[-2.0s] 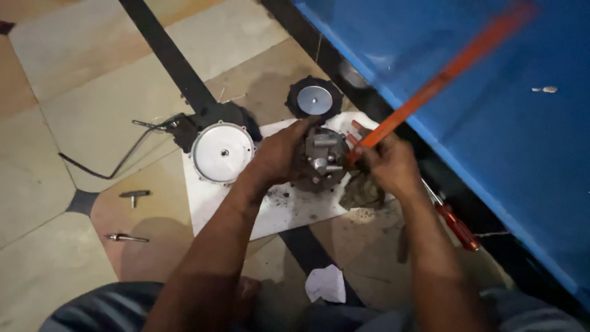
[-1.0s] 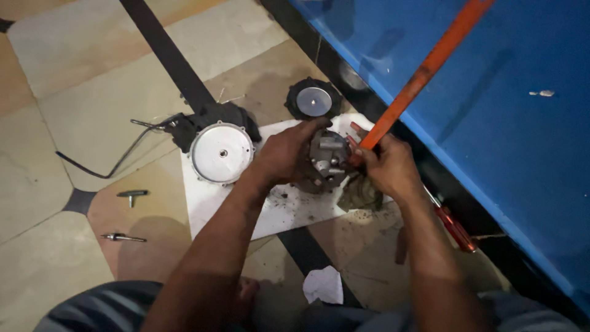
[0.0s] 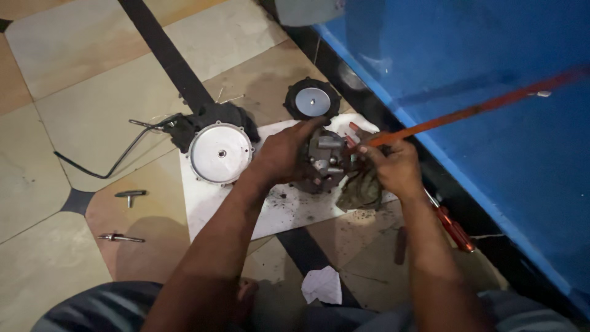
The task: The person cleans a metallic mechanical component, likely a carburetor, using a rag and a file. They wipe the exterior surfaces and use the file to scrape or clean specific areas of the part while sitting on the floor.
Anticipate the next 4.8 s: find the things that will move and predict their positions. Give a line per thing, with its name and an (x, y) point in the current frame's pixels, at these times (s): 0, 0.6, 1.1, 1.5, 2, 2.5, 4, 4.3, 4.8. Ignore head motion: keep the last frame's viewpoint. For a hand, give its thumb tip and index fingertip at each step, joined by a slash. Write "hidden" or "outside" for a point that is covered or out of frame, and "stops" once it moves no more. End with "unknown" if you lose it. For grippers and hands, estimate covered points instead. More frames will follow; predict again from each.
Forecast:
orange hacksaw blade: (470, 111) (478, 116) (470, 116) (473, 117) (466, 114) (479, 118) (478, 153) (473, 156) (460, 177)
left hand: (312, 179)/(323, 120) (314, 178)/(320, 121) (309, 178)/(317, 120) (312, 183)/(317, 123) (309, 175)/(318, 122) (307, 178)/(317, 123) (321, 165)/(319, 134) (323, 166)/(324, 134) (321, 161)/(318, 134)
right hand: (361, 147)/(361, 145) (373, 137)/(373, 135) (364, 138)/(365, 131) (366, 135)/(368, 129) (362, 139)/(369, 134) (375, 136)/(382, 133) (367, 131)/(368, 130) (358, 131)/(352, 126) (338, 145)/(343, 136)

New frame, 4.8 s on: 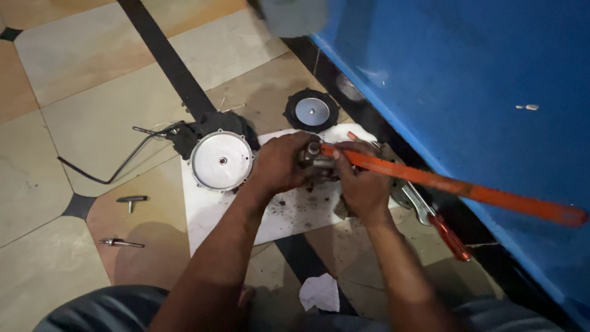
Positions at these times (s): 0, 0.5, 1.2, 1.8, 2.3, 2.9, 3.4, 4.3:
orange hacksaw blade: (454, 185) (429, 224) (454, 188) (439, 219) (454, 186) (458, 185) (457, 181) (458, 188)
left hand: (320, 170)/(316, 143) (322, 181)/(319, 149) (321, 178)/(315, 147) (318, 179)/(317, 148) (315, 180)/(317, 149) (311, 182)/(315, 150) (318, 181)/(317, 151) (312, 176)/(311, 150)
right hand: (336, 154)/(341, 146) (333, 158)/(336, 150) (338, 159)/(343, 154) (331, 158)/(331, 152) (345, 158)/(344, 153) (346, 160)/(345, 157) (346, 146)/(349, 143) (344, 152)/(350, 150)

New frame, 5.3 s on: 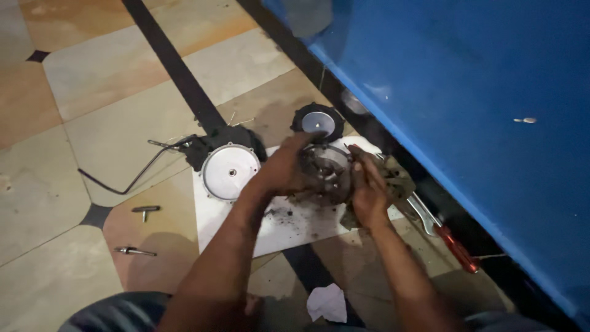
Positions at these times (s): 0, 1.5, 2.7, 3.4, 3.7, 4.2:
round grey metal carburetor body: (324, 172) (311, 158) (312, 161) (314, 156) (314, 154) (325, 152)
orange hacksaw blade: hidden (453, 135) hidden (355, 165) stops
dirty olive-brown rag: (380, 192) (380, 192) (324, 159) (325, 177) (332, 185) (340, 173)
left hand: (321, 185)/(321, 133) (304, 181)/(298, 141) (315, 141)/(315, 147) (311, 139)/(309, 145) (309, 135)/(303, 146) (325, 136)/(321, 140)
right hand: (357, 163)/(353, 150) (357, 177)/(354, 175) (326, 170)/(331, 139) (329, 191)/(337, 156) (343, 197)/(345, 174) (337, 190)/(340, 160)

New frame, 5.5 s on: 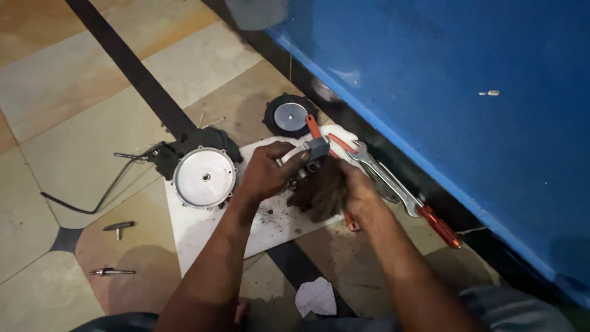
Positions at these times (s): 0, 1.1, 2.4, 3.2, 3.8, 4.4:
round grey metal carburetor body: (307, 160) (304, 161) (280, 154) (281, 155) (286, 157) (277, 151)
dirty olive-brown rag: (320, 191) (320, 194) (302, 183) (313, 183) (312, 186) (347, 173)
left hand: (305, 157)/(300, 157) (302, 156)/(299, 157) (265, 135)/(271, 144) (268, 138)/(272, 147) (279, 138)/(281, 154) (264, 128)/(269, 137)
right hand: (333, 169)/(326, 171) (335, 159)/(320, 163) (305, 189)/(304, 187) (318, 173)/(321, 157) (316, 187)/(313, 173) (366, 152)/(373, 130)

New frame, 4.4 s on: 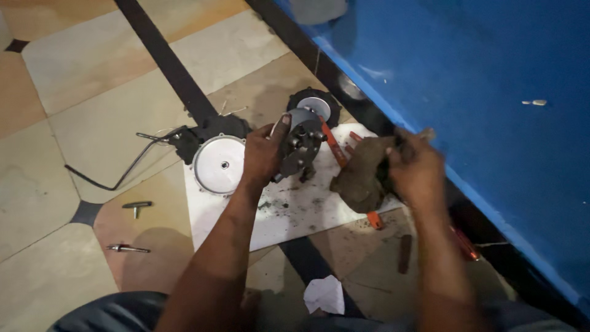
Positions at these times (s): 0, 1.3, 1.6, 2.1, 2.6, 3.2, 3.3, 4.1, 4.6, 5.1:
round grey metal carburetor body: (297, 144) (299, 144) (298, 144) (295, 145) (295, 143) (302, 144) (305, 146) (313, 144) (308, 147) (330, 154)
dirty olive-brown rag: (366, 172) (368, 176) (347, 163) (353, 165) (357, 173) (352, 169) (349, 169) (336, 173) (336, 185) (361, 173)
left hand: (286, 119)/(289, 129) (288, 119)/(290, 132) (290, 122)/(288, 134) (281, 124)/(280, 139) (278, 119)/(282, 135) (298, 126)/(298, 138) (303, 127)/(301, 134) (309, 124)/(312, 134) (305, 128)/(312, 127) (345, 149)/(344, 136)
right hand: (389, 152)/(398, 131) (398, 137)/(397, 146) (314, 168)/(316, 145) (320, 171)/(318, 164) (307, 179)/(315, 154) (314, 177)/(313, 150) (313, 188)/(312, 174) (346, 165)/(336, 150) (342, 158)/(336, 155) (357, 164)/(350, 168)

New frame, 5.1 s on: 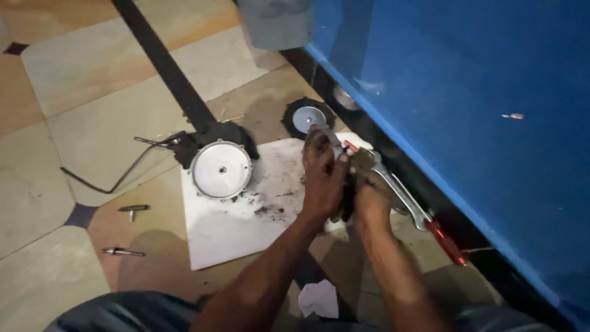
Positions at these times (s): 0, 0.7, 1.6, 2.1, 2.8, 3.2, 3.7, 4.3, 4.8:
round grey metal carburetor body: (330, 161) (325, 151) (282, 150) (291, 152) (312, 160) (305, 155) (313, 160) (308, 169) (306, 168)
orange hacksaw blade: (349, 183) (349, 183) (393, 171) (380, 173) stops
short dark brown file: (399, 258) (399, 258) (399, 258) (405, 249) (323, 185) (323, 193) (333, 190) (332, 181) (319, 203)
left hand: (345, 156)/(343, 144) (337, 161)/(333, 151) (275, 135)/(263, 125) (292, 147)/(284, 132) (320, 162)/(308, 135) (314, 159)/(299, 132) (321, 166)/(293, 128) (315, 168)/(311, 148) (317, 167)/(312, 148)
right hand: (356, 172)/(349, 175) (414, 174)/(417, 168) (428, 191)/(432, 187) (412, 260)/(398, 242) (336, 184)/(331, 184) (339, 190)/(339, 183) (331, 189)/(329, 184) (349, 188)/(346, 188) (326, 198)/(330, 193)

